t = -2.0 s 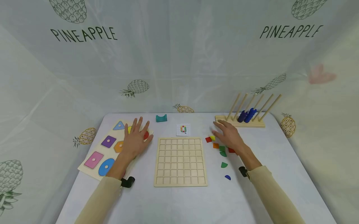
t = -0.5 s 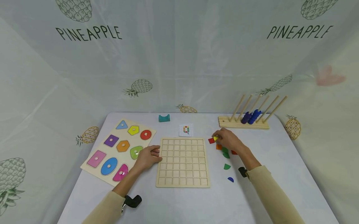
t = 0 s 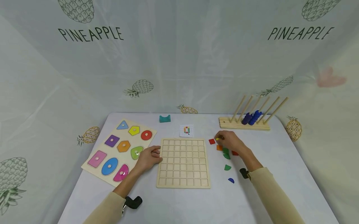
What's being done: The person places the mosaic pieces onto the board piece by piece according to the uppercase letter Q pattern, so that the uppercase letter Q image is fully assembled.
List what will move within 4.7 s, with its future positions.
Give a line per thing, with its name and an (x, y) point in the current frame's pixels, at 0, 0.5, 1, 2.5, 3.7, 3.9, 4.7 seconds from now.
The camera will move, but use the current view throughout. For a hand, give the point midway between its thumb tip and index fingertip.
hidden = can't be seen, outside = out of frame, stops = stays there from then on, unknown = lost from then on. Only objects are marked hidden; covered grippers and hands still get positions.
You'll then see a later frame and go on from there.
yellow quarter-circle mosaic piece: (218, 139) (214, 138) (199, 139) (177, 148) stops
right hand: (218, 141) (215, 139) (200, 138) (178, 148) (178, 149) (178, 149) (197, 142)

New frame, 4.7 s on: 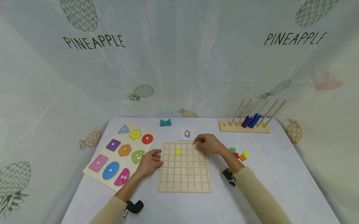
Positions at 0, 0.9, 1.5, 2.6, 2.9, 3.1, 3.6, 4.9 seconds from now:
red square mosaic piece: hidden (211, 145) (210, 145) (189, 146) (185, 147) (183, 148) (183, 151) (184, 151)
right hand: (197, 145) (213, 146) (212, 146) (190, 147) (186, 148) (185, 149) (184, 151) (184, 152)

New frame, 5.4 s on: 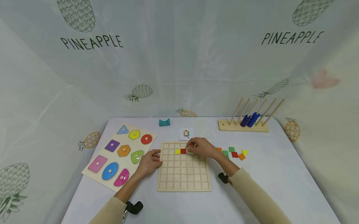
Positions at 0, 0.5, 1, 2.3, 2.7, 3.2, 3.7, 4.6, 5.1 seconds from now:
yellow quarter-circle mosaic piece: (245, 152) (245, 152) hidden (244, 152) (245, 153) (242, 152) (241, 152) (239, 152) (230, 147)
right hand: (188, 151) (204, 152) (224, 152) (248, 153) (249, 156) (246, 156) (244, 155) (241, 154) (233, 147)

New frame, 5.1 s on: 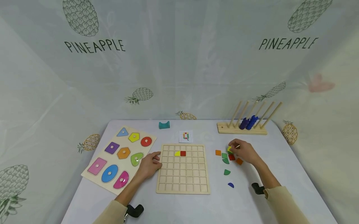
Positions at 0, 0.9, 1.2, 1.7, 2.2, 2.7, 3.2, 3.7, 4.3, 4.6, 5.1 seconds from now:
yellow quarter-circle mosaic piece: (229, 149) (203, 144) (195, 148) (189, 153) stops
right hand: (232, 149) (205, 144) (196, 147) (190, 153) (189, 154) (188, 154) (188, 154) (188, 154) (190, 153) (198, 151) (215, 149)

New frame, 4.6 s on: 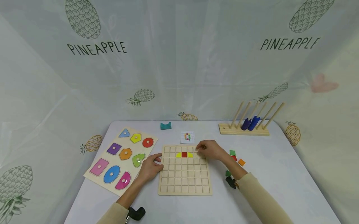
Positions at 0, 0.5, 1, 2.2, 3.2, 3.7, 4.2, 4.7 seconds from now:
green square mosaic piece: (232, 152) (232, 152) (232, 152) (230, 152) (212, 148) (201, 150) (193, 151) (190, 156)
right hand: (199, 152) (217, 150) (232, 153) (233, 153) (215, 147) (203, 149) (194, 151) (191, 155)

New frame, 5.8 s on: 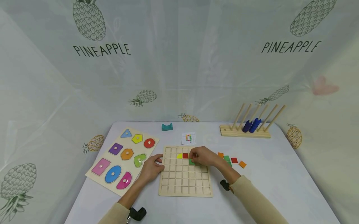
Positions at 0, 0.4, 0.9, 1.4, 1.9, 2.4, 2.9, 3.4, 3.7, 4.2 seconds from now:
right hand: (192, 162) (192, 163) (192, 163) (192, 163) (192, 163) (195, 162) (212, 159) (227, 157) (229, 159) (229, 160)

